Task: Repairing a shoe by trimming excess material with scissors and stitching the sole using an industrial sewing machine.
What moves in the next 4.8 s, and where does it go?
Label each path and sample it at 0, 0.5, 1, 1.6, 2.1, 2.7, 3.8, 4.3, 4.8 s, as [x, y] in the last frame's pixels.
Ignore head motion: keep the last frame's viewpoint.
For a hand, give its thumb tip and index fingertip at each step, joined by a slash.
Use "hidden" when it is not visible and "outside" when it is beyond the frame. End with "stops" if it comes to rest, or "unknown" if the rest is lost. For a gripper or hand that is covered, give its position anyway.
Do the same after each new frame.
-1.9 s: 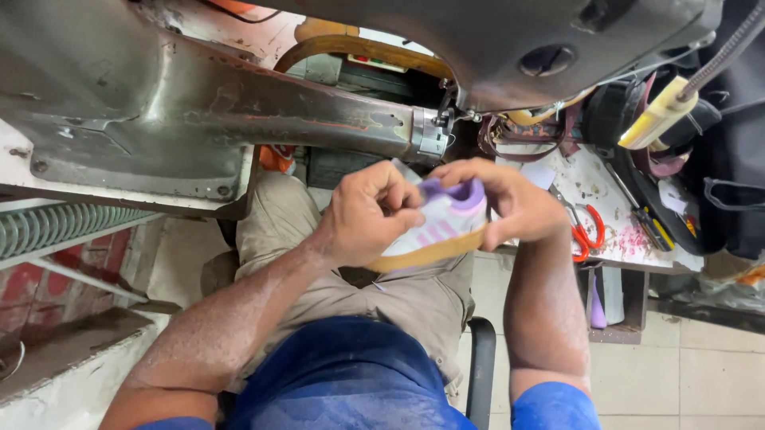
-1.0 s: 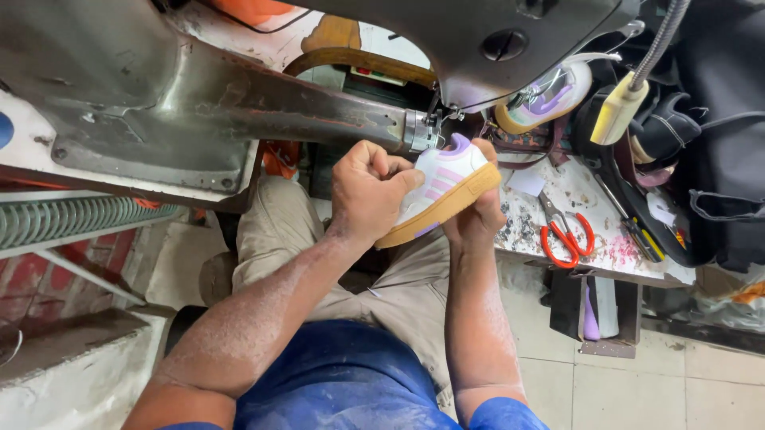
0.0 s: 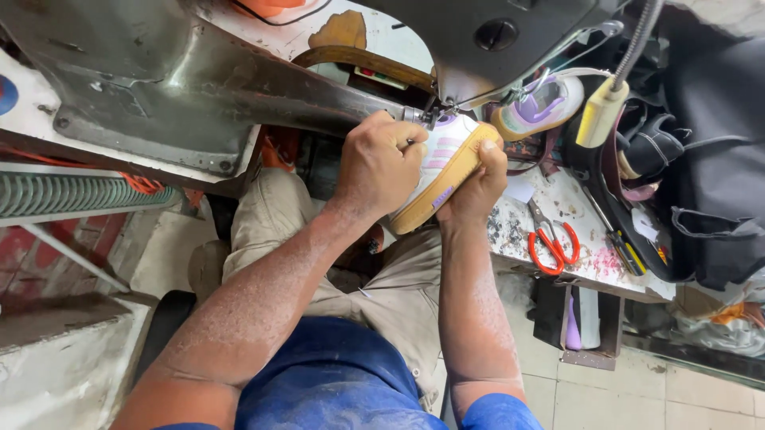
left hand: [418, 147]/[424, 141] [404, 141]/[417, 147] [409, 150]/[424, 153] [409, 143]/[427, 139] [403, 141]/[425, 136] [410, 139]/[428, 134] [403, 138]/[414, 147] [404, 142]/[419, 144] [418, 143]/[418, 147]
right hand: [485, 144]/[479, 124] [483, 140]/[466, 134] [486, 140]/[455, 129] [489, 129]/[465, 140] [483, 128]/[473, 142] [485, 125]/[463, 120] [477, 121]/[441, 111] [480, 123]/[447, 125] [482, 124]/[448, 124]

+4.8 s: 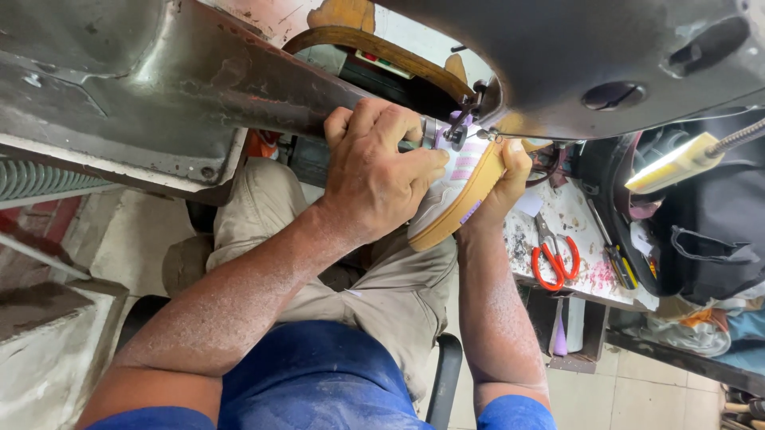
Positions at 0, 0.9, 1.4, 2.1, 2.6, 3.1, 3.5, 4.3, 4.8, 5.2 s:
left hand: [439, 159]/[440, 166] [436, 151]/[438, 168] [446, 151]/[435, 167] [444, 153]/[443, 170] [436, 153]/[447, 170] [431, 155]/[446, 162] [428, 153]/[439, 167] [431, 157]/[441, 168] [400, 165]/[430, 163] [419, 187]/[428, 174]
right hand: [512, 141]/[471, 136] [512, 140]/[492, 139] [513, 139]/[472, 131] [514, 143]/[500, 149] [512, 144]/[502, 158] [510, 144]/[490, 145] [511, 147]/[501, 155] [419, 238]/[445, 182] [420, 237]/[444, 185] [418, 239]/[443, 176]

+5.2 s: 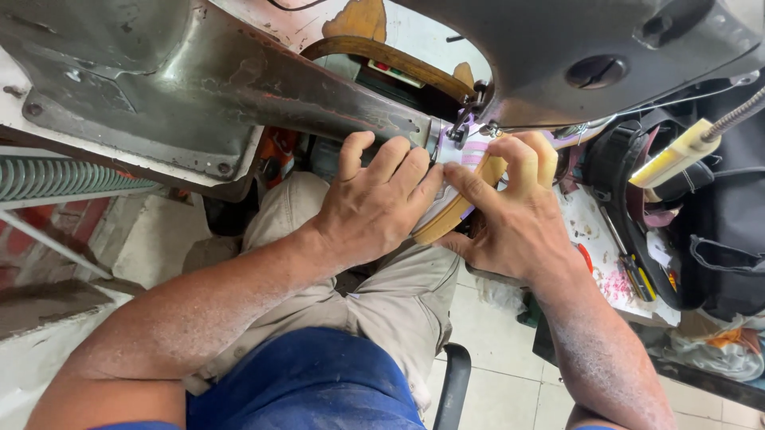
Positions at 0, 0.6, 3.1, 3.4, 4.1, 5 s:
right hand: [425, 233]/[451, 172] [427, 234]/[446, 174] [424, 239]/[442, 178] [428, 245]/[445, 182] [427, 243]/[448, 182] [479, 167]/[490, 137]

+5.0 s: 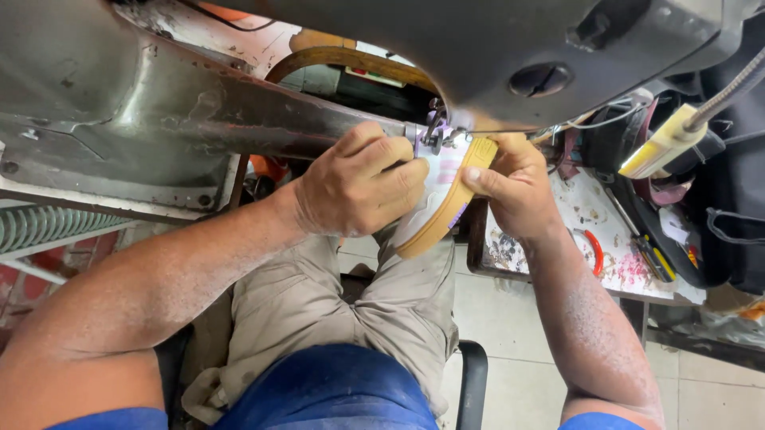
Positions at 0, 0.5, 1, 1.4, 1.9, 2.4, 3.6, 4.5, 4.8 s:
left hand: [420, 184]/[420, 182] [423, 184]/[420, 181] [388, 171]/[406, 179] [407, 171]/[394, 186] [412, 268]/[414, 178] [412, 231]/[415, 177] [445, 251]/[424, 165] [426, 249]/[423, 161] [429, 245]/[421, 160]
right hand: [462, 167]/[470, 134] [468, 166]/[473, 147] [465, 168]/[472, 140] [466, 167]/[475, 142] [460, 168]/[470, 148] [461, 164]/[474, 148] [457, 143]/[457, 143] [460, 146]/[467, 162] [460, 147]/[472, 163]

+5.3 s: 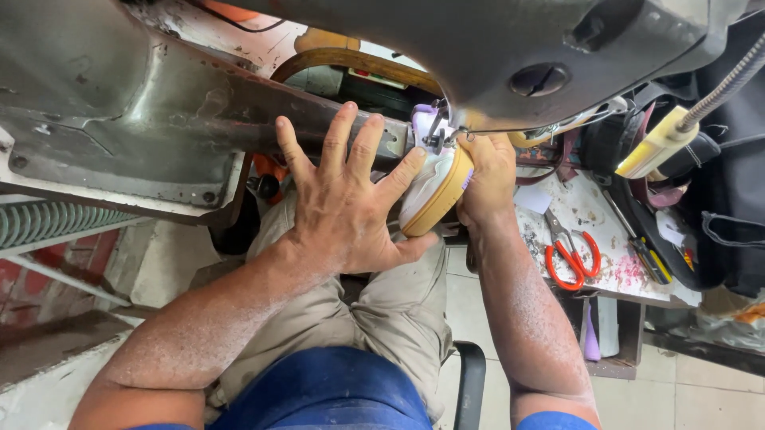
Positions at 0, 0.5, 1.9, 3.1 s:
left hand: [438, 238]/[421, 153] [436, 239]/[419, 156] [423, 232]/[425, 159] [447, 238]/[430, 154]
right hand: [462, 138]/[463, 143] [452, 151]/[459, 107] [452, 155]/[460, 144] [452, 145]/[469, 150]

